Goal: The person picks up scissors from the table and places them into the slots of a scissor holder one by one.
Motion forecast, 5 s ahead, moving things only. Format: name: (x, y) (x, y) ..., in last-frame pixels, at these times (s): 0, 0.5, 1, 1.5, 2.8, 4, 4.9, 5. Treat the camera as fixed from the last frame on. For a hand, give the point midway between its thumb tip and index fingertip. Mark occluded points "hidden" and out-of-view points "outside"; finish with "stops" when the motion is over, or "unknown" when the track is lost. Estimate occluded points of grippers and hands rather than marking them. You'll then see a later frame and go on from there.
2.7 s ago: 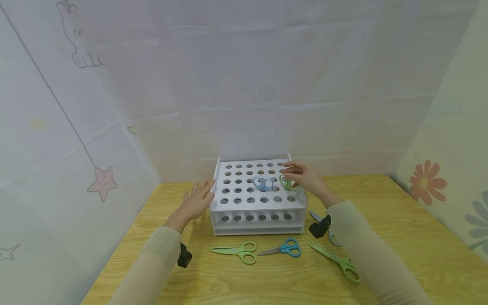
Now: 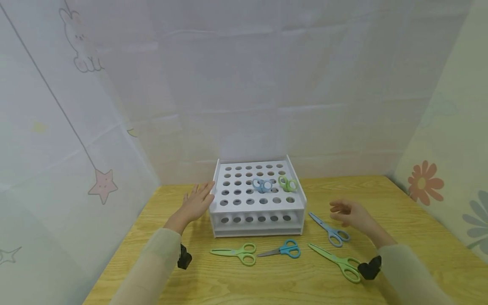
light blue scissors: (328, 229) (328, 229) (328, 229) (328, 229) (330, 224) (334, 195) (330, 180) (328, 177)
right hand: (337, 209) (339, 217) (339, 227) (338, 231) (340, 227) (345, 198) (339, 181) (339, 179)

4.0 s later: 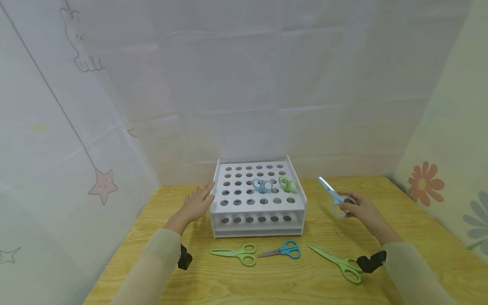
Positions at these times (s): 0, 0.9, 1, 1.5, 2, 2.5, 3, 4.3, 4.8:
light blue scissors: (335, 196) (331, 180) (329, 178) (321, 172) (312, 165) (303, 161) (295, 158) (275, 156) (269, 159)
right hand: (346, 199) (340, 182) (339, 179) (334, 172) (325, 165) (316, 159) (309, 155) (288, 152) (282, 154)

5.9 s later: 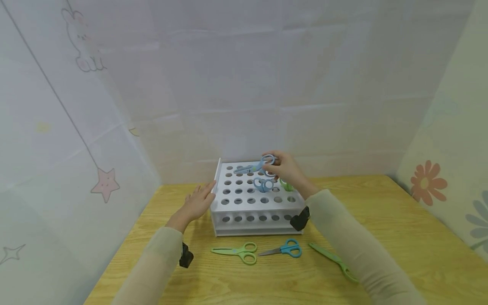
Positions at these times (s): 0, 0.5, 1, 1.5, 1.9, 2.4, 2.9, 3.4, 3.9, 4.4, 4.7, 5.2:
light blue scissors: (256, 168) (254, 170) (252, 174) (252, 177) (252, 180) (250, 180) (245, 180) (243, 181) (241, 184) (239, 187) stops
right hand: (268, 161) (264, 164) (262, 167) (262, 168) (259, 170) (256, 171) (253, 172) (251, 174) (248, 177) (247, 179) (248, 178) (252, 177)

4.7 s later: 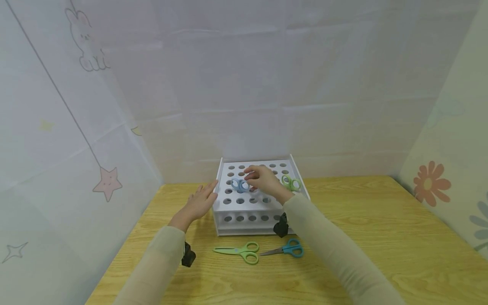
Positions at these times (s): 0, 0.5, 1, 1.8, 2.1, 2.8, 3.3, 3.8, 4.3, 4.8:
right hand: (250, 178) (253, 176) (260, 177) (266, 187) (266, 196) (263, 218) (261, 230) (260, 235) (257, 242) (254, 247)

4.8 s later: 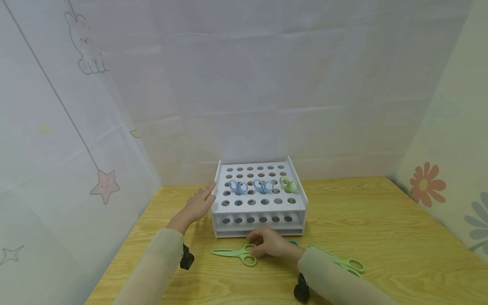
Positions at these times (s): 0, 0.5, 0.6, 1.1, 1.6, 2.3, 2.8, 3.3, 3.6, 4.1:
light green scissors: (238, 253) (238, 253) (238, 253) (239, 254) (239, 252) (239, 248) (242, 239) (243, 225) (245, 211) (248, 194)
right hand: (252, 248) (251, 250) (251, 250) (249, 250) (248, 249) (251, 240) (253, 229) (254, 213) (257, 197) (261, 183)

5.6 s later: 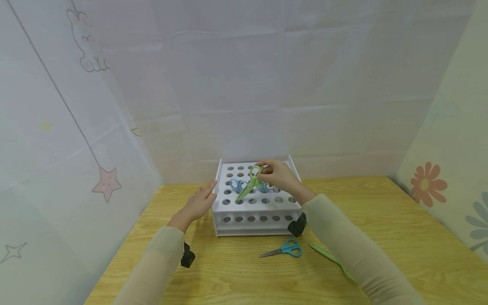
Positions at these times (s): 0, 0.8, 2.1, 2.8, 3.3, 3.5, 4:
light green scissors: (251, 184) (247, 188) (240, 194) stops
right hand: (261, 171) (253, 175) (246, 183) (246, 186) (255, 186) (259, 188) (270, 194)

